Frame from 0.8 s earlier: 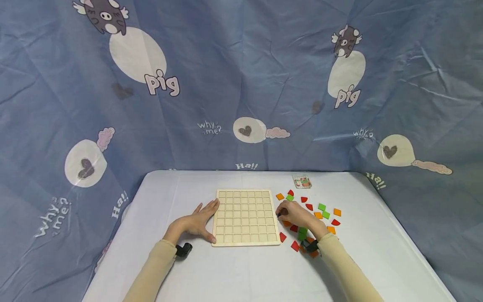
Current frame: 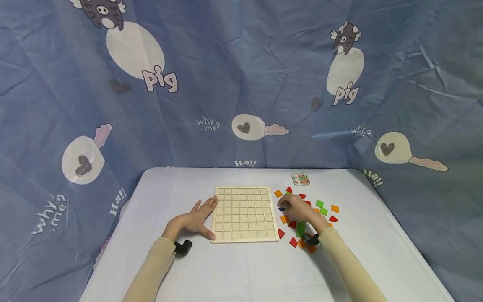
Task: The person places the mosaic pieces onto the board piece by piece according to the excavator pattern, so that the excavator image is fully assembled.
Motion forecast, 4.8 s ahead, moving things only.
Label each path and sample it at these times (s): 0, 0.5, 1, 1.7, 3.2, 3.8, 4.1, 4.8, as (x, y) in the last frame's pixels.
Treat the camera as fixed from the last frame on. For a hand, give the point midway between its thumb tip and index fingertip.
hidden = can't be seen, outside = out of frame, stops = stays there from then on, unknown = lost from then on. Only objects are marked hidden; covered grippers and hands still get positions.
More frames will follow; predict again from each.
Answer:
blue mosaic piece: (281, 208) hidden hidden (280, 203) (265, 204) stops
right hand: (277, 207) (276, 210) (275, 207) (272, 206) (258, 203) (261, 203) (261, 203) (276, 212)

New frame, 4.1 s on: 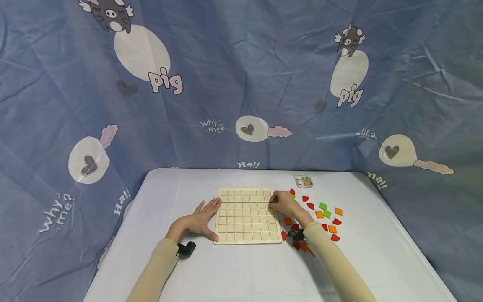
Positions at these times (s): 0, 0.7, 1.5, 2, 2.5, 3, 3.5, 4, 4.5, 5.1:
orange square tile: (288, 221) (288, 221) (286, 216) (271, 212) stops
green square tile: (323, 206) (323, 206) (323, 206) (323, 206) (323, 206) (323, 206) (323, 206) (323, 206) (323, 206) (303, 202)
right hand: (265, 204) (279, 214) (280, 219) (266, 213) (264, 212) (265, 212) (285, 208) (318, 207) (317, 207) (296, 203)

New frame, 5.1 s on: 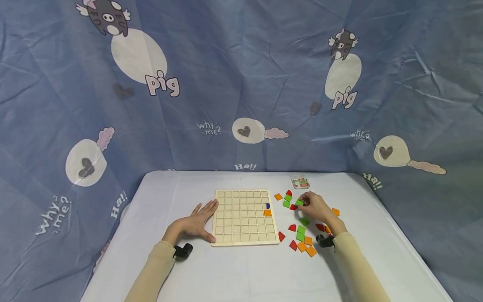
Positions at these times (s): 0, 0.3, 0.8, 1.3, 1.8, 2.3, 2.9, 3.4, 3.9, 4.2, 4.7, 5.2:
green square tile: (300, 203) (277, 202) (258, 206) stops
green square tile: (324, 215) (324, 215) (324, 215) (324, 215) (324, 215) (324, 215) (324, 214) (324, 214) (314, 210) (290, 208) (261, 212) (258, 213)
right hand: (293, 203) (271, 204) (253, 207) (252, 207) (253, 207) (254, 206) (308, 213) (319, 216) (308, 211) (285, 210) (256, 212) (254, 214)

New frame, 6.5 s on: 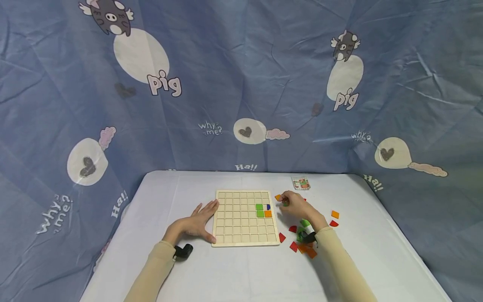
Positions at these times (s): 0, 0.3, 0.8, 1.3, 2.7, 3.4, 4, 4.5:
green square tile: hidden (286, 205) (285, 205) (265, 211) (252, 214) stops
green square tile: (288, 199) (288, 199) (288, 199) (288, 199) (288, 199) (288, 199) (288, 199) (275, 203)
right hand: (275, 205) (282, 206) (280, 206) (260, 212) (258, 205) (284, 200) (284, 200) (270, 205)

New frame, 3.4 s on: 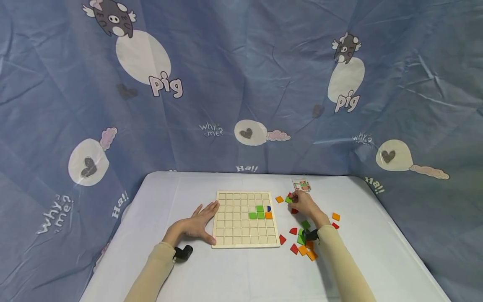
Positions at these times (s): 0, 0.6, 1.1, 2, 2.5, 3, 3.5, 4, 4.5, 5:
green square tile: (289, 200) (289, 201) (276, 204) (246, 214) stops
green square tile: (306, 225) (306, 225) (306, 225) (306, 225) (306, 225) (306, 225) (305, 224) (305, 224) (303, 222) (268, 208)
right hand: (284, 201) (284, 202) (271, 206) (240, 216) (240, 217) (249, 214) (291, 222) (299, 224) (296, 223) (263, 210)

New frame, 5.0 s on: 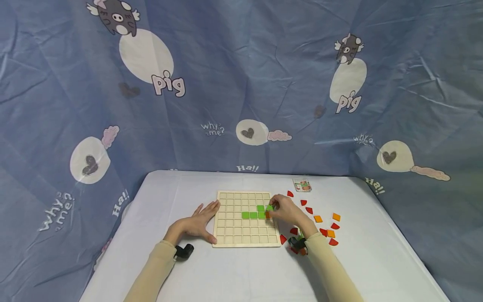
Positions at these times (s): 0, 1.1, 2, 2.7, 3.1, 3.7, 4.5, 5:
green square tile: (269, 208) (245, 208) stops
red quarter-circle tile: (295, 211) (295, 211) (295, 211) (295, 211) (295, 211) (292, 213) (262, 207) (253, 208)
right hand: (264, 210) (239, 208) (286, 210) (287, 210) (288, 204) (287, 213) (259, 207) (249, 209)

